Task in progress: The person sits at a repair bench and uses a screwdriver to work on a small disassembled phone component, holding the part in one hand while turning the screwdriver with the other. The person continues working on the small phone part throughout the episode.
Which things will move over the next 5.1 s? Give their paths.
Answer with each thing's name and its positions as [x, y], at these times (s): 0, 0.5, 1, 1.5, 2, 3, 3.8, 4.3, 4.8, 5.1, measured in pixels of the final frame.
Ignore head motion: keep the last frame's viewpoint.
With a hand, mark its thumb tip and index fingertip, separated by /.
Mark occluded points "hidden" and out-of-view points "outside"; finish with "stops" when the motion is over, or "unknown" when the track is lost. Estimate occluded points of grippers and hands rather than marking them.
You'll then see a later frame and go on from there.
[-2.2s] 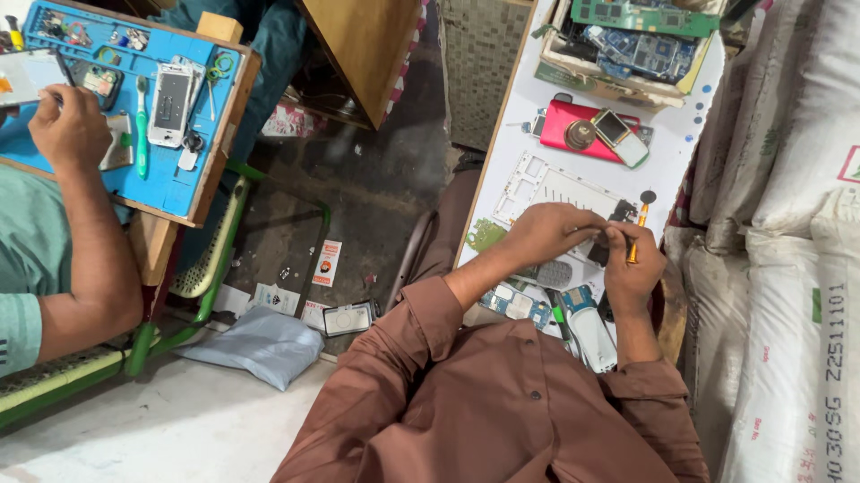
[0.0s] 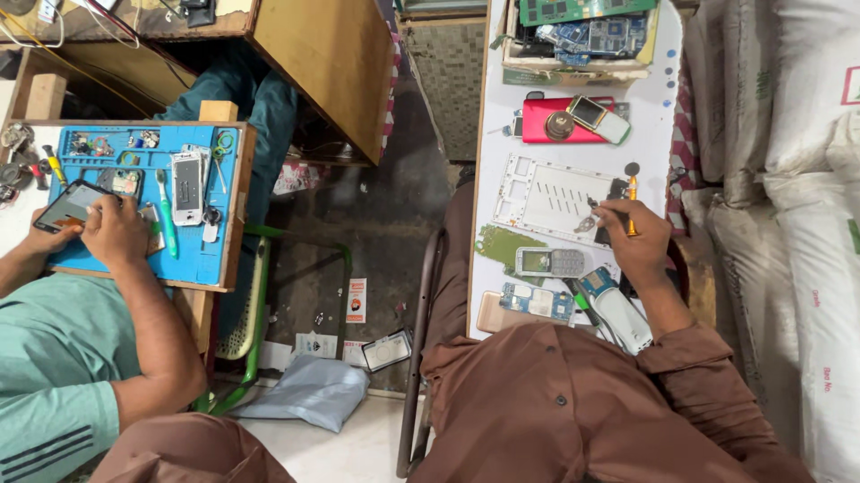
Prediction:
orange screwdriver with black cap: [632, 203] [624, 180] [622, 168] [625, 174] [620, 152] [612, 210] [597, 219] [585, 241] [583, 242] [586, 236]
small black phone component: [593, 204] [585, 183] [583, 174] [585, 180] [577, 164] [566, 183] [558, 166] [561, 187] stops
right hand: [601, 209]/[604, 202] [592, 190]/[597, 182] [591, 178]/[595, 170] [593, 188]/[597, 179] [589, 170]/[591, 162] [630, 219]/[591, 191] [584, 217]/[586, 193] [579, 235]/[577, 213] [572, 239]/[573, 217] [577, 232]/[576, 210]

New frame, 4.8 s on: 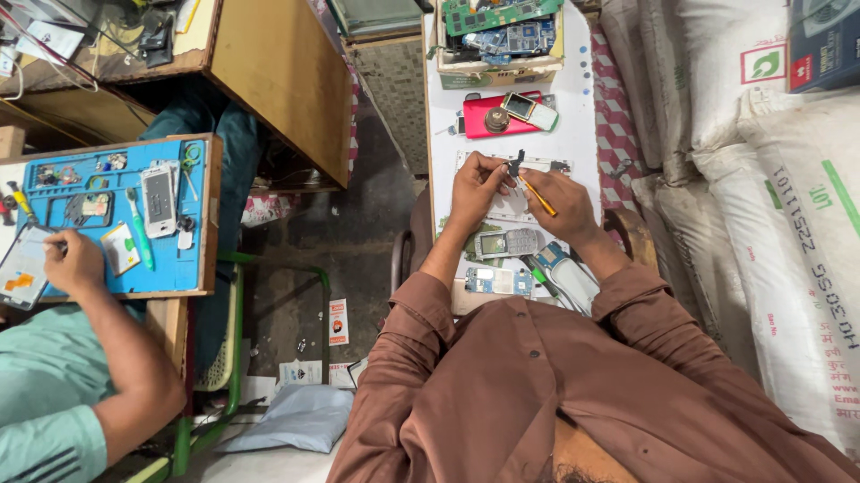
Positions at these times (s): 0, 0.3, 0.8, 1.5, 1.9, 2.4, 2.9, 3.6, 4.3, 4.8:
orange screwdriver with black cap: [535, 193] [537, 187] [538, 187] [542, 191] [543, 195] [544, 183] [544, 181] [542, 177] [540, 182] [543, 185]
left hand: [506, 166]/[500, 168] [506, 164]/[499, 166] [506, 163]/[499, 166] [509, 165]/[503, 167] [510, 167]/[504, 170] [510, 158]/[503, 161] [510, 155]/[503, 157] [511, 154]/[504, 140] [512, 155]/[513, 146] [514, 161]/[520, 149]
right hand: [526, 192]/[524, 172] [529, 186]/[525, 166] [530, 185]/[526, 166] [535, 189]/[530, 171] [536, 192]/[531, 175] [538, 183]/[533, 164] [538, 180]/[531, 161] [535, 178]/[530, 159] [534, 181]/[529, 162] [537, 185]/[533, 167]

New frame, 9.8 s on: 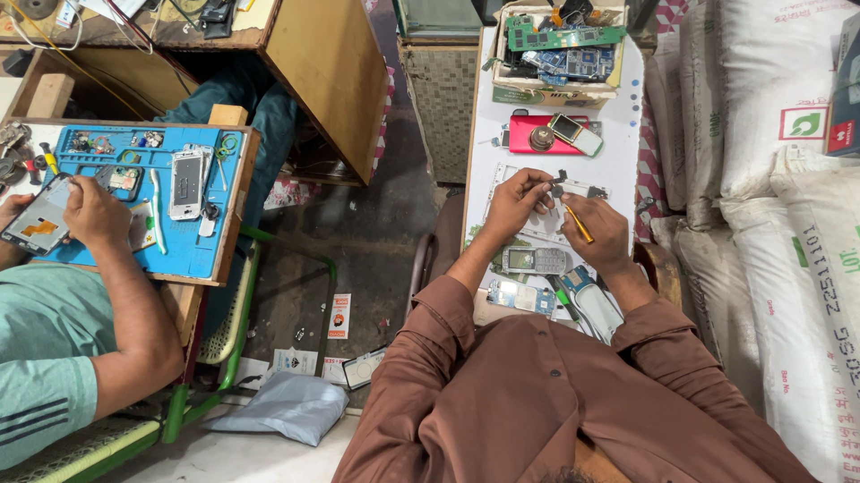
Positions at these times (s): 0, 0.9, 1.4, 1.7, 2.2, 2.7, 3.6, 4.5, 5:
orange screwdriver with black cap: [574, 216] [578, 218] [578, 221] [575, 222] [581, 232] [580, 234] [585, 239] [584, 247] [587, 253]
small black phone component: [559, 178] [562, 178] [561, 180] [562, 180] [567, 191] [566, 192] [568, 199] [568, 207] [571, 213]
left hand: [547, 186]/[551, 181] [550, 188]/[553, 183] [551, 189]/[554, 185] [550, 190]/[553, 186] [555, 200]/[558, 196] [555, 200]/[558, 196] [557, 207]/[560, 201] [556, 214]/[560, 209] [559, 221]/[562, 215]
right hand: [567, 215]/[566, 198] [573, 215]/[570, 198] [572, 218]/[569, 202] [571, 219]/[568, 203] [577, 228]/[574, 213] [576, 230]/[573, 215] [582, 233]/[578, 219] [579, 242]/[576, 228] [582, 250]/[579, 237]

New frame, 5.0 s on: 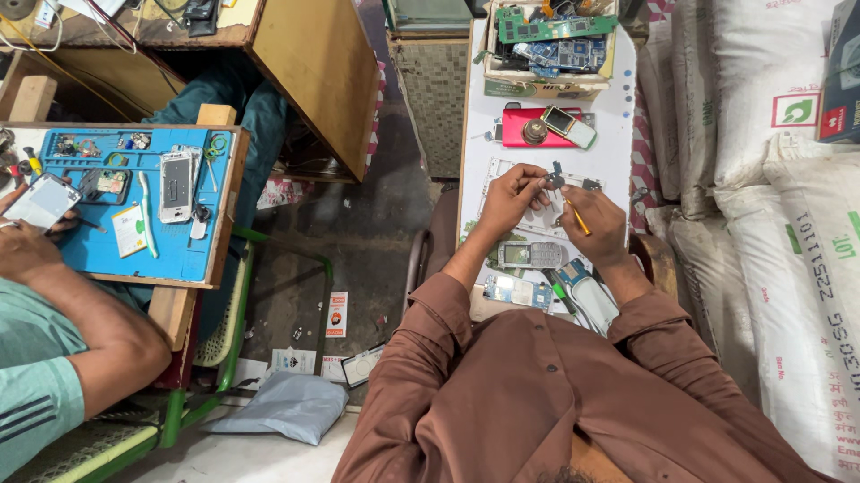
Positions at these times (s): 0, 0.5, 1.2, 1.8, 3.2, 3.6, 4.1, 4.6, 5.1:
orange screwdriver with black cap: [572, 209] [573, 213] [567, 228] [567, 232] [571, 244] [570, 241] [572, 235] [570, 240] [569, 248]
small black phone component: [555, 172] [555, 174] [555, 183] [554, 188] [557, 198] [558, 196] [559, 190] [558, 194] [557, 201]
left hand: [542, 181]/[546, 175] [543, 182]/[547, 177] [544, 192]/[547, 186] [543, 197]/[546, 193] [544, 207]/[549, 203] [544, 205]/[549, 201] [545, 200]/[549, 195] [544, 206]/[549, 200] [545, 209]/[550, 203]
right hand: [567, 207]/[563, 190] [567, 210]/[564, 193] [563, 222]/[561, 207] [564, 228]/[561, 213] [565, 239]/[563, 226] [565, 236]/[563, 223] [565, 231]/[562, 217] [563, 238]/[560, 223] [561, 243]/[560, 230]

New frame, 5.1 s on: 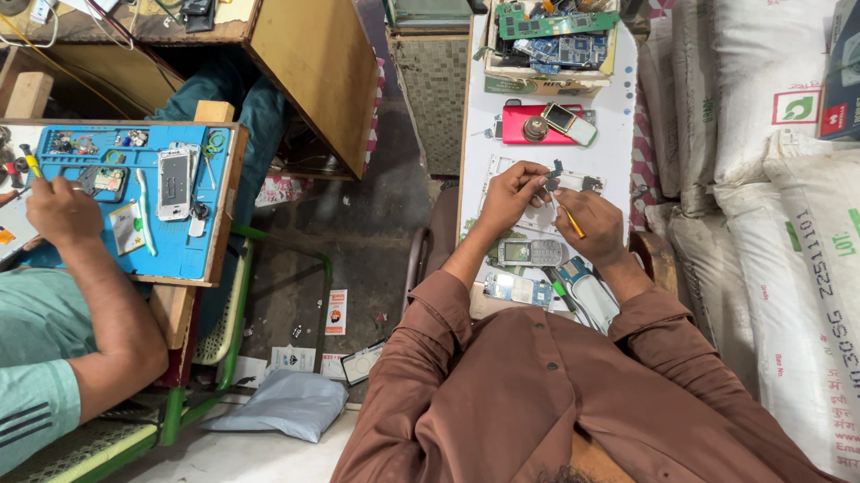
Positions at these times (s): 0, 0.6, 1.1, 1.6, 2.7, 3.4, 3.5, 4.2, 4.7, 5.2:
orange screwdriver with black cap: [567, 212] [568, 210] [570, 213] [567, 217] [569, 227] [570, 223] [571, 222] [570, 228] stops
small black phone component: [555, 170] [556, 171] [555, 174] [554, 176] [556, 187] [558, 183] [558, 183] [556, 188] stops
left hand: [543, 178]/[548, 172] [543, 180]/[551, 171] [541, 182]/[548, 174] [541, 186]/[548, 179] [543, 192]/[549, 187] [543, 188]/[549, 184] [544, 188]/[550, 183] [541, 196]/[548, 190] stops

